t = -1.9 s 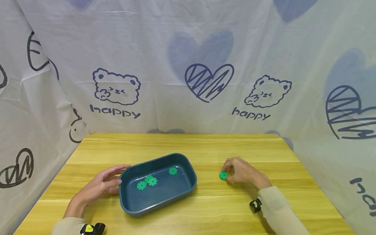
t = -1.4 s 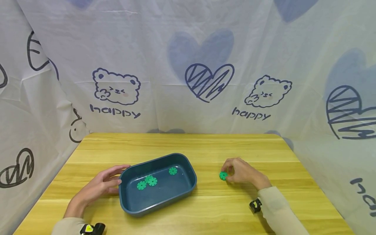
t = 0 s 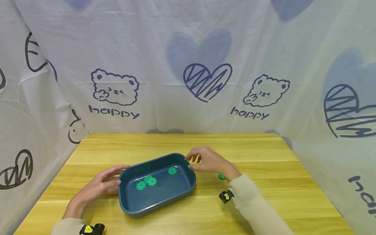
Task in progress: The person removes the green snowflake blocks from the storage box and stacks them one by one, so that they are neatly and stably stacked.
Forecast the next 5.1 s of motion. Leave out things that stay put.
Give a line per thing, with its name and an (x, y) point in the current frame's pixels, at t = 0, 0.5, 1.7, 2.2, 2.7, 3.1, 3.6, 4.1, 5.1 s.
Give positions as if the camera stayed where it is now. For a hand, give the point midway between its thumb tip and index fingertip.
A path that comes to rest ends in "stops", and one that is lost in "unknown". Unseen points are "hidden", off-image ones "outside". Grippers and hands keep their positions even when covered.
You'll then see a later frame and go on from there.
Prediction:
green snowflake block: (172, 171) (172, 171) (171, 173) (170, 175) (170, 176) (169, 177) (175, 173) (191, 169) (219, 171)
right hand: (186, 162) (172, 168) (170, 170) (169, 172) (170, 173) (168, 174) (173, 172) (188, 167) (216, 168)

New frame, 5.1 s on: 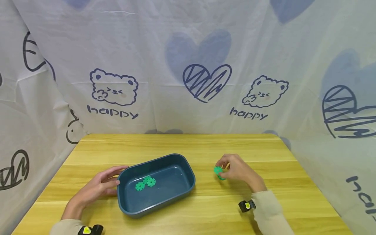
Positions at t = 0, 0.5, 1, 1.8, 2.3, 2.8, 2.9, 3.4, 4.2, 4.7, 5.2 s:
right hand: (215, 168) (218, 171) (218, 172) (218, 172) (218, 172) (217, 172) (217, 172) (204, 165) (164, 173) (154, 180) (152, 182)

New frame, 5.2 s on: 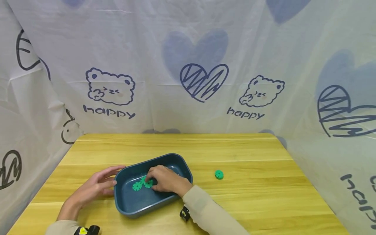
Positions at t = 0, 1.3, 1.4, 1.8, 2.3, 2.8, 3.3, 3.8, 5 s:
green snowflake block: (149, 183) (153, 188) (153, 187) (156, 184) (167, 174) (184, 169) (201, 167) (213, 168) (219, 172)
right hand: (149, 182) (154, 184) (154, 183) (157, 181) (168, 173) (184, 168) (199, 166) (211, 167) (216, 171)

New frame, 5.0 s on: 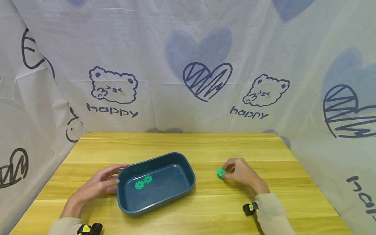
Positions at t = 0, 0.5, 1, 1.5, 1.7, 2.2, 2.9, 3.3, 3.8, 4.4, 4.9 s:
green snowflake block: (148, 180) (148, 180) (148, 180) (148, 180) (148, 180) (148, 180) (148, 180) (148, 180) (148, 180) (151, 186) (151, 188)
right hand: (219, 170) (219, 170) (219, 171) (218, 168) (211, 164) (182, 164) (158, 174) (151, 179) (151, 179) (152, 181) (151, 184)

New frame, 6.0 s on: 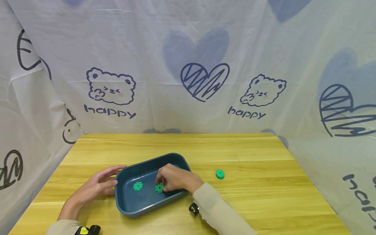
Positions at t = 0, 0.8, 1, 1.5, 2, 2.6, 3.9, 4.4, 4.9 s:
green snowflake block: (160, 188) (162, 185) (165, 181) (183, 170) (203, 168) (218, 170) (219, 173) stops
right hand: (159, 184) (162, 182) (165, 178) (182, 169) (201, 166) (215, 168) (217, 171) (217, 171) (210, 165)

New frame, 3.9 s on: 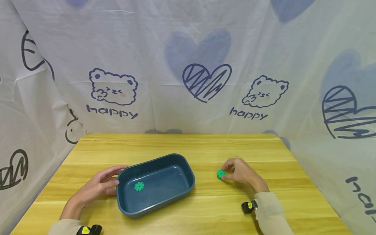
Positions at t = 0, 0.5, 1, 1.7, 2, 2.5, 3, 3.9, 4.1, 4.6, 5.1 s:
green snowflake block: (139, 187) (139, 187) (139, 187) (139, 187) (139, 187) (139, 187) (140, 188) (149, 192) (151, 190) (159, 182) (169, 174)
right hand: (219, 172) (219, 172) (211, 166) (172, 170) (160, 174) (147, 183) (142, 186) (150, 187) (152, 186) (160, 179) (171, 173)

